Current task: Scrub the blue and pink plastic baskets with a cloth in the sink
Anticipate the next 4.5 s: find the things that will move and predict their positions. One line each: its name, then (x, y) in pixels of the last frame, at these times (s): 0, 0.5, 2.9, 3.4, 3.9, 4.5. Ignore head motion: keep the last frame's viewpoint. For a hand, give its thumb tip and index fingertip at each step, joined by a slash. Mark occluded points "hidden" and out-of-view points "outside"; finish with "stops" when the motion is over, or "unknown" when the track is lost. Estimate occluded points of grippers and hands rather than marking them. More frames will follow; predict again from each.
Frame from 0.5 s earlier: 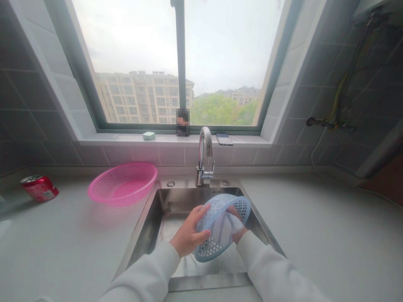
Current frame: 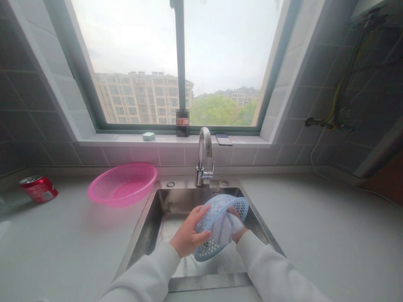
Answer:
blue plastic basket: (220, 224) (218, 224) (221, 219) (218, 225) (212, 221) (214, 224)
pale lavender cloth: (224, 225) (222, 228) hidden (203, 228) (202, 225) (204, 228)
left hand: (212, 233)/(210, 207) (211, 235)/(209, 208) (211, 231)/(207, 203) (193, 207)/(198, 204) (185, 204)/(195, 203) (189, 204)/(195, 201)
right hand: (214, 212)/(209, 211) (214, 220)/(210, 212) unknown

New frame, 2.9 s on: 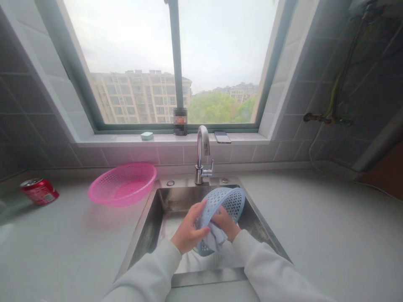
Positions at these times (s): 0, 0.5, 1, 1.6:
blue plastic basket: (220, 216) (218, 222) (212, 218) (214, 221)
left hand: (211, 228)/(207, 201) (193, 205)/(198, 202) (185, 202)/(195, 201) (189, 203)/(195, 199)

